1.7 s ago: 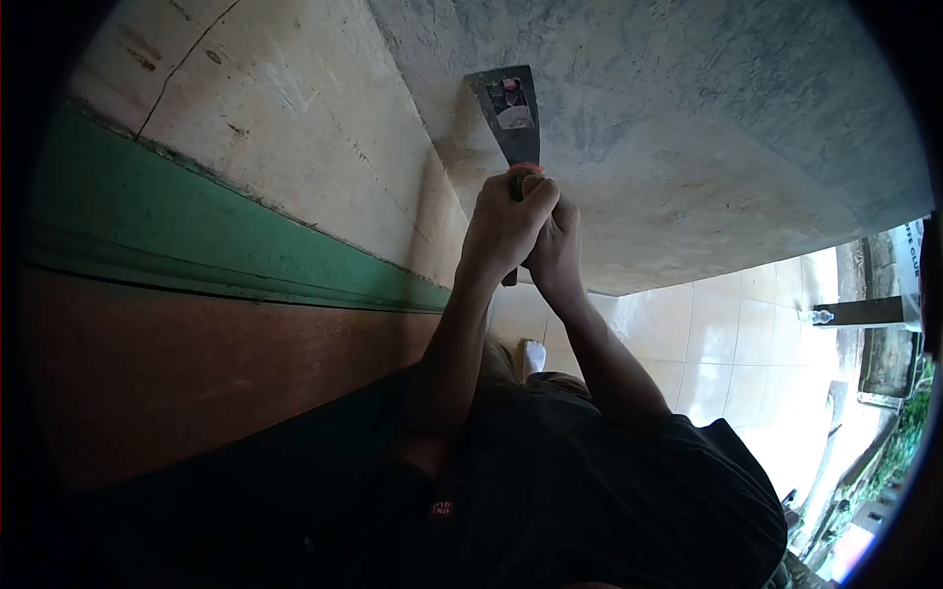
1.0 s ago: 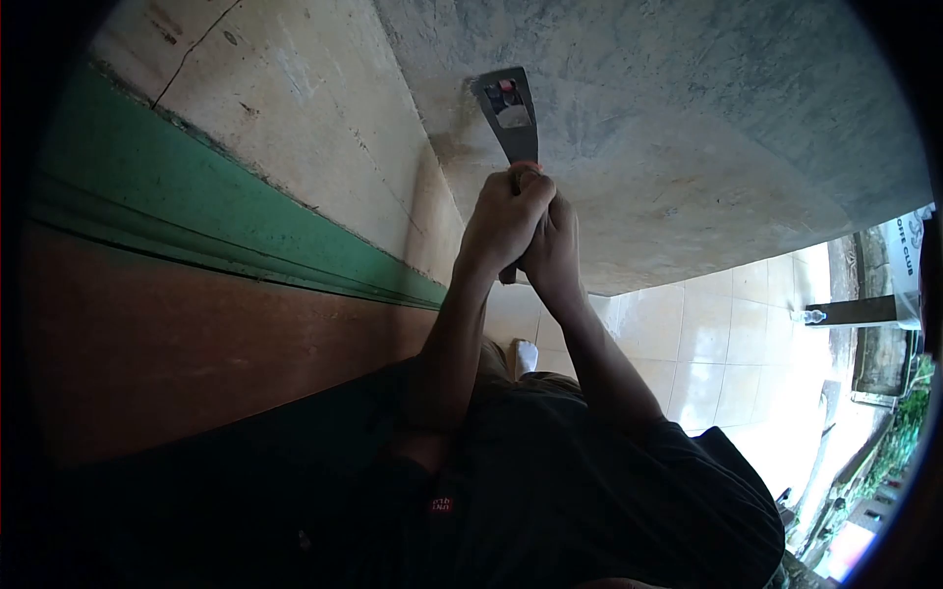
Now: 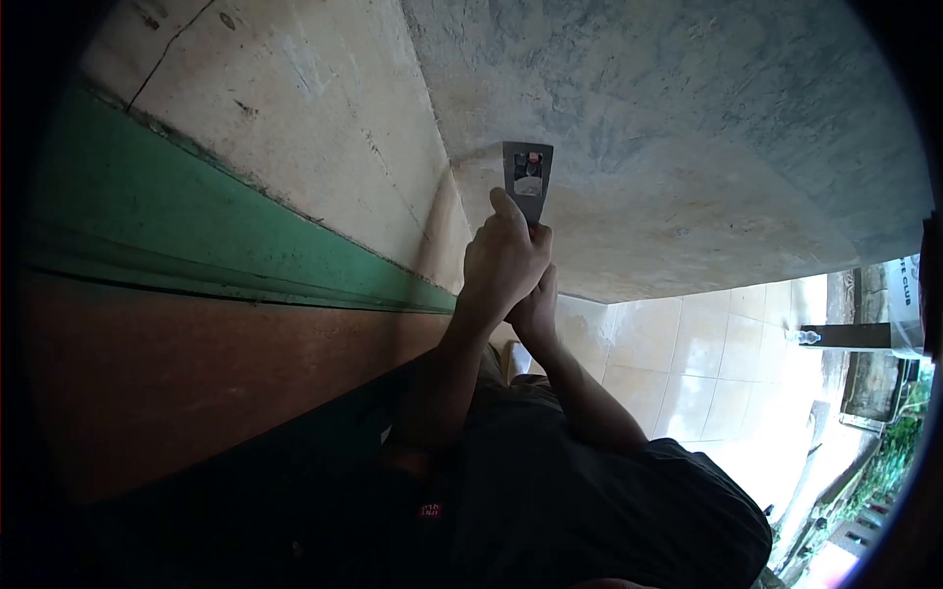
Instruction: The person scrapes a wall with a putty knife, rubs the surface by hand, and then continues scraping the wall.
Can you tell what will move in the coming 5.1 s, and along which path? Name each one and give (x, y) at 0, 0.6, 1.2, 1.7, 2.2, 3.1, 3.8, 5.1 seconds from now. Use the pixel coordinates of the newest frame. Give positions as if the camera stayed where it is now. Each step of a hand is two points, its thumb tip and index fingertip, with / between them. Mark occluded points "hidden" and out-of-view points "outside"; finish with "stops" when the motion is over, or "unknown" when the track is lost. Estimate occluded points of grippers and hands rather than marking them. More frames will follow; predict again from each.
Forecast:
metal putty knife with dark handle: (526, 218) (523, 160) (519, 198) (518, 198) (500, 145) (494, 176) (521, 231) (536, 212)
folded brown sandpaper: hidden hidden hidden hidden hidden (505, 278) (514, 241) (550, 280)
left hand: (535, 226)/(502, 212) (535, 174)/(488, 157) (533, 202)/(494, 194) (526, 198)/(492, 195) (518, 151)/(475, 147) (487, 224)/(494, 241) (549, 243)/(539, 232) (572, 269)/(542, 251)
right hand: (506, 256)/(508, 240) (502, 225)/(500, 222) (495, 252)/(498, 238) (493, 248)/(495, 236) (487, 209)/(480, 218) (524, 222)/(519, 169) (538, 290)/(543, 262) (513, 223)/(518, 232)

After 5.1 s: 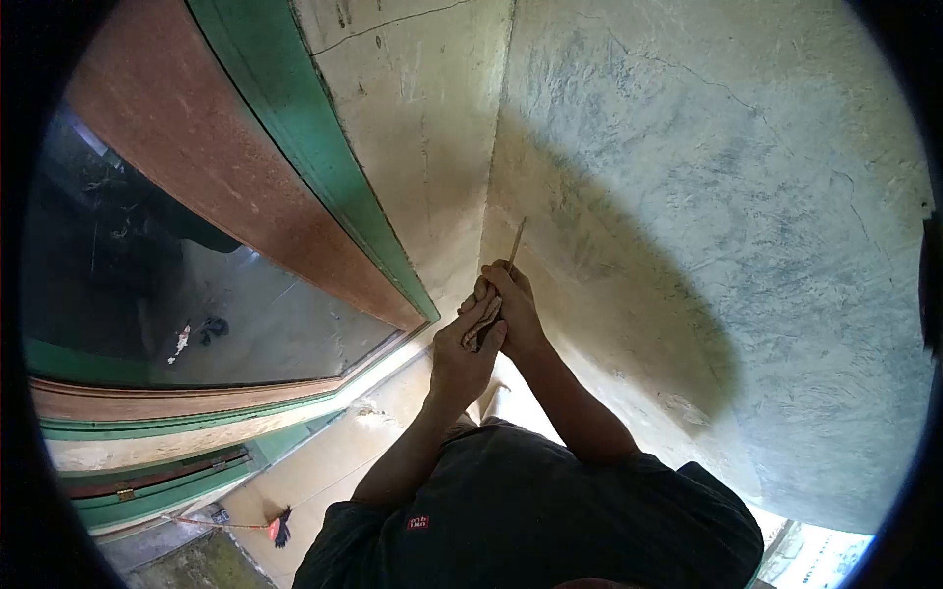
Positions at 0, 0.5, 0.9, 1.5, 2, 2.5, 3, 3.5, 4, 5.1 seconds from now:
metal putty knife with dark handle: (508, 269) (503, 264) (498, 260) (513, 269) (506, 257) (500, 252) (498, 246) (495, 252) (504, 265) (522, 247)
folded brown sandpaper: (482, 320) (481, 313) (483, 307) (503, 317) (492, 301) (487, 300) (480, 296) (477, 300) (487, 313) (504, 307)
left hand: (501, 323)/(493, 298) (500, 322)/(493, 287) (501, 323)/(493, 285) (518, 334)/(505, 286) (509, 313)/(502, 283) (500, 316)/(493, 274) (499, 308)/(495, 270) (492, 318)/(491, 288) (501, 328)/(491, 279) (516, 328)/(503, 272)
right hand: (489, 265)/(488, 274) (485, 248)/(485, 267) (491, 236)/(483, 254) (517, 254)/(498, 274) (511, 239)/(494, 271) (504, 237)/(488, 268) (504, 229)/(487, 264) (502, 242)/(480, 275) (507, 245)/(488, 281) (524, 235)/(504, 268)

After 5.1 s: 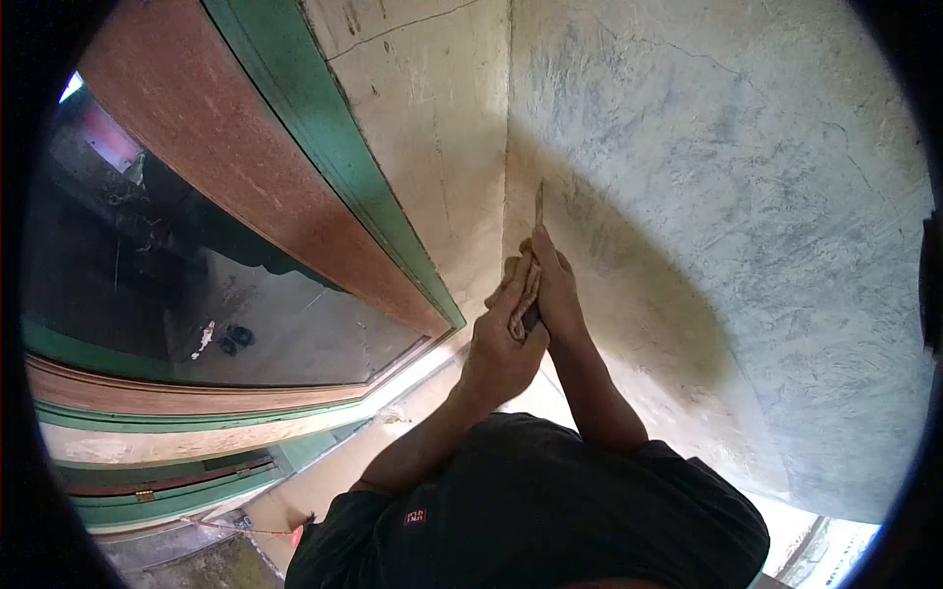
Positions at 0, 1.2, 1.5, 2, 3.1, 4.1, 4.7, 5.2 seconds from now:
metal putty knife with dark handle: (538, 240) (515, 214) (537, 224) (504, 224) (526, 251) (504, 249) (502, 261) (511, 255)
folded brown sandpaper: (523, 300) (488, 271) (512, 288) (484, 272) (508, 298) (491, 285) (487, 285) (489, 256)
left hand: (536, 321)/(521, 265) (508, 301)/(502, 237) (530, 306)/(524, 244) (508, 301)/(505, 257) (521, 323)/(510, 264) (507, 310)/(501, 262) (507, 309)/(497, 270) (493, 270)/(508, 265)
right hand: (539, 227)/(521, 261) (530, 195)/(498, 220) (554, 200)/(513, 228) (514, 203)/(486, 238) (524, 225)/(507, 257) (511, 225)/(494, 256) (512, 254)/(494, 254) (512, 248)/(507, 238)

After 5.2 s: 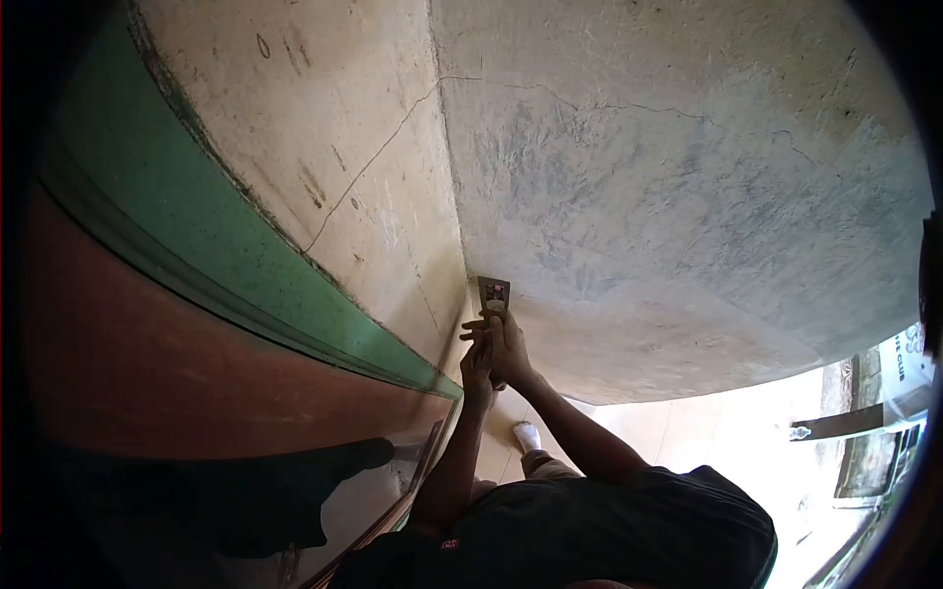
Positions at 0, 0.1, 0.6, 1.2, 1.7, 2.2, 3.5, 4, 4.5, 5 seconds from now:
metal putty knife with dark handle: (495, 321) (491, 311) (501, 317) (492, 293) (496, 304) (496, 315) (495, 298) (489, 311) (488, 323) (506, 310)
folded brown sandpaper: (476, 331) (475, 340) (487, 345) (474, 327) (476, 341) (475, 353) (478, 341) (470, 347) (467, 360) (488, 350)
left hand: (488, 342)/(496, 330) (481, 328)/(486, 319) (493, 339)/(501, 325) (481, 324)/(497, 318) (485, 338)/(499, 325) (485, 352)/(499, 344) (487, 341)/(503, 333) (481, 341)/(496, 340) (477, 355)/(489, 349) (491, 339)/(515, 337)
right hand: (494, 315)/(482, 307) (491, 306)/(479, 303) (500, 310)/(494, 312) (490, 280)/(482, 296) (495, 290)/(490, 303) (494, 299)/(486, 314) (491, 287)/(486, 303) (487, 299)/(479, 315) (486, 315)/(477, 328) (500, 306)/(494, 317)

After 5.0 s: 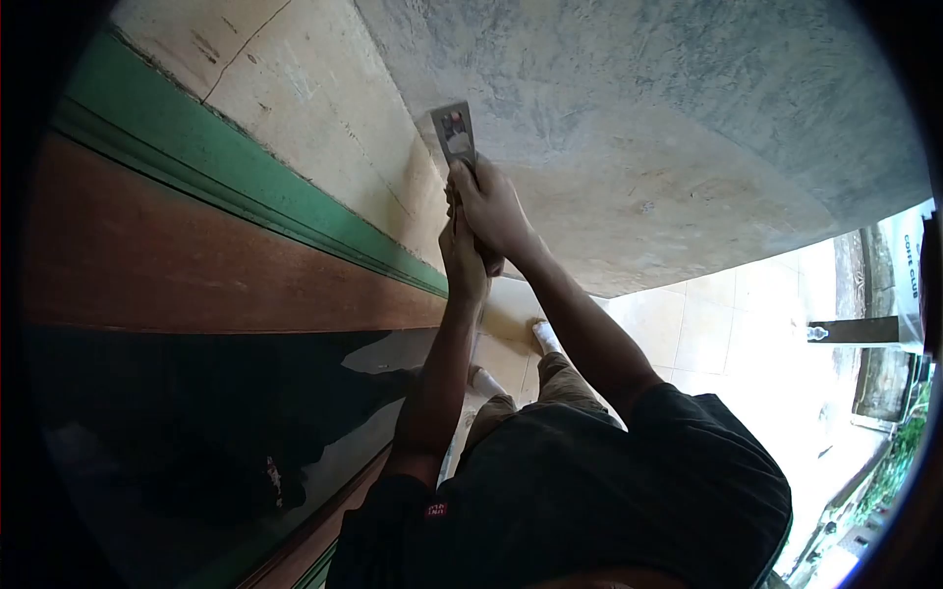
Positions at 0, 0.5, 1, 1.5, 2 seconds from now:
metal putty knife with dark handle: (466, 171) (559, 305) (537, 349) (610, 337) (654, 316)
folded brown sandpaper: (455, 218) (503, 334) (518, 380) (578, 368) (614, 353)
left hand: (456, 204)/(484, 201) (502, 317)/(511, 343) (514, 353)/(517, 361) (565, 341)/(564, 349) (611, 341)/(613, 351)
right hand: (455, 163)/(455, 180) (554, 314)/(557, 321) (517, 371)/(520, 370) (589, 372)/(596, 365) (632, 347)/(622, 327)

